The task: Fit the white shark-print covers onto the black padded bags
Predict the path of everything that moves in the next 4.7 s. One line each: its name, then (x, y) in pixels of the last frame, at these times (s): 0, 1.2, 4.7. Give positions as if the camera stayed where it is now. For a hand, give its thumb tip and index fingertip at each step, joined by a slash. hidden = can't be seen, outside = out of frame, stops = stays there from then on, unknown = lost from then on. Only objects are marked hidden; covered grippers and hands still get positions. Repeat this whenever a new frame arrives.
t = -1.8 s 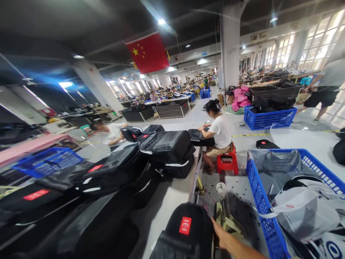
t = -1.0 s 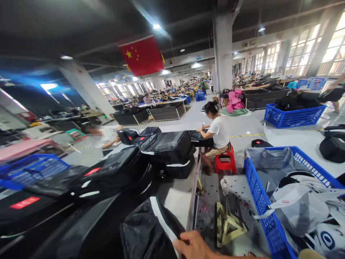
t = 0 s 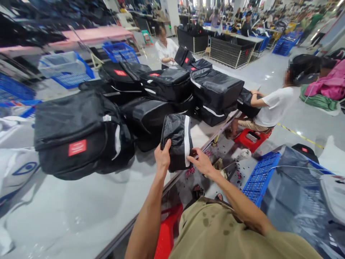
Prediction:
black-lined padded bag with white shark-print exterior: (177, 142) (174, 141) (179, 159)
left hand: (169, 140)/(170, 142) (167, 139)/(166, 142) (166, 157)/(168, 152)

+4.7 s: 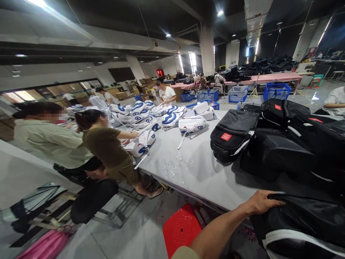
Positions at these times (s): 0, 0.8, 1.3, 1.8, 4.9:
black-lined padded bag with white shark-print exterior: (302, 229) (288, 212) (311, 234) outside outside
left hand: (288, 207)/(286, 201) (276, 194)/(276, 196) (299, 183)/(289, 181) (339, 258)/outside outside

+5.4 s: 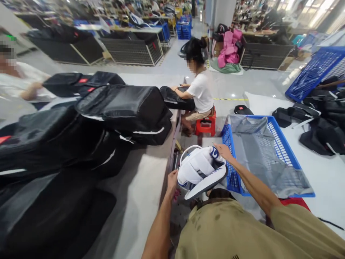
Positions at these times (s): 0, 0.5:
black-lined padded bag with white shark-print exterior: (202, 171) (208, 175)
left hand: (181, 169)/(179, 174) (183, 181)/(193, 179)
right hand: (215, 144)/(217, 151) (224, 170)/(228, 164)

